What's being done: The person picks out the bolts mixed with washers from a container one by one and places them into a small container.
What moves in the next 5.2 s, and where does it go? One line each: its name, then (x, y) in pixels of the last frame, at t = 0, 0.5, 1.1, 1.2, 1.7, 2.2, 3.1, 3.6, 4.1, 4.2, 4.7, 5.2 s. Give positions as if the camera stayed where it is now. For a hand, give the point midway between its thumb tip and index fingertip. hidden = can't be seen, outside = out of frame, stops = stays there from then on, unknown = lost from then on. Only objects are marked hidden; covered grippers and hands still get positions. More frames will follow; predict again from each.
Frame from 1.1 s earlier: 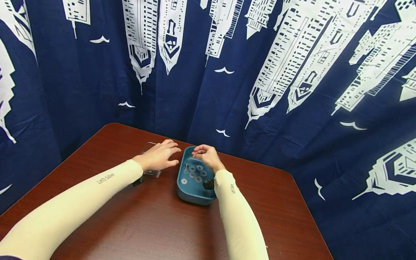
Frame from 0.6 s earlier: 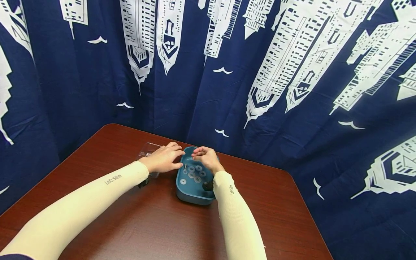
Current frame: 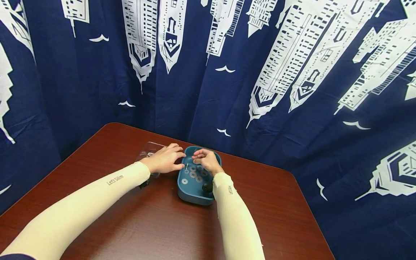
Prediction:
small silver bolt: (187, 168) (187, 168) (187, 168) (186, 168) (186, 167) (187, 167) (187, 166) (190, 165) (193, 162) (192, 161) (192, 157) (190, 153)
right hand: (198, 159) (194, 161) (193, 164) (193, 164) (191, 164) (194, 164) (193, 165) (196, 163) (198, 160) (198, 160) (198, 156) (195, 152)

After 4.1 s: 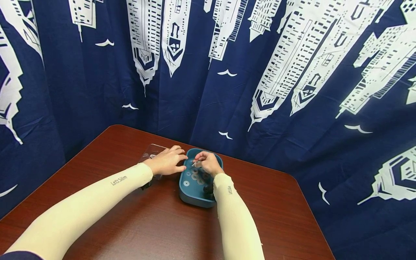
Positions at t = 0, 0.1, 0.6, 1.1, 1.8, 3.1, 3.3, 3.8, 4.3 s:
small silver bolt: (194, 164) (194, 163) (194, 159) (192, 155) (185, 151) (172, 150) (170, 150) (163, 159) hidden
left hand: (191, 163) (191, 163) (189, 161) (182, 157) (168, 153) (152, 153) stops
right hand: (200, 163) (200, 162) (200, 158) (197, 154) (190, 150) (177, 150) (176, 150) (172, 150) (172, 148)

